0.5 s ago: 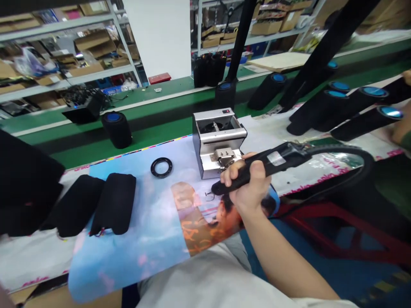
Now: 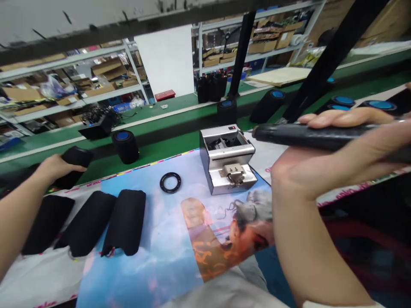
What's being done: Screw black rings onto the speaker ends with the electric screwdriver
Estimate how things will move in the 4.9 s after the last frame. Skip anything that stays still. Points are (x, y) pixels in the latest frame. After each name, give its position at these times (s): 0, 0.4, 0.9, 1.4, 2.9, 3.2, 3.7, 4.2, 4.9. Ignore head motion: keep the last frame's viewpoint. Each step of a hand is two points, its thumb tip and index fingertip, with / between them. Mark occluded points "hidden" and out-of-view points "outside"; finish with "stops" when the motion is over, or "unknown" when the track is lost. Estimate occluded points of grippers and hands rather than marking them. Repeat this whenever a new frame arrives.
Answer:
black electric screwdriver: (321, 137) (227, 169) (176, 186) (201, 204) (180, 207) (214, 202) (194, 213) (223, 209) (196, 208)
black speaker with blue end: (126, 145) (126, 145) (109, 135) (141, 250) (153, 240) (150, 234) (148, 233) (158, 232) (175, 221)
black plastic ring: (171, 182) (171, 182) (167, 186) hidden hidden (190, 216) (196, 209) (202, 203) (172, 218)
black fabric speaker body with wires: (72, 167) (85, 171) stops
left hand: (98, 164)/(71, 160) (108, 140)/(102, 136) (119, 138)/(93, 116) (162, 275)/(135, 211) (167, 257)/(154, 209) (160, 254)/(152, 204) (162, 255)/(131, 207) (178, 244)/(146, 211) (196, 246)/(158, 197)

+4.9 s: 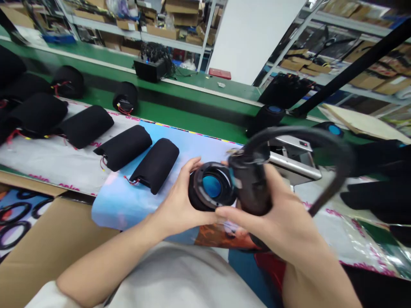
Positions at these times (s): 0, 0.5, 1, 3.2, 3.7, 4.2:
black electric screwdriver: (252, 190) (243, 194) (248, 196) hidden hidden outside
black speaker with blue end: (211, 188) (210, 191) (210, 191) (242, 196) (243, 196) (239, 194)
black plastic ring: (214, 184) (211, 189) (211, 189) (243, 195) (243, 195) (240, 193)
left hand: (227, 219)/(201, 159) (229, 222)/(200, 158) (228, 222)/(202, 161) (250, 214)/(249, 174) (253, 213)/(246, 174) (248, 211)/(244, 172)
right hand: (219, 203)/(231, 169) (215, 207)/(228, 177) (212, 205)/(233, 173) unknown

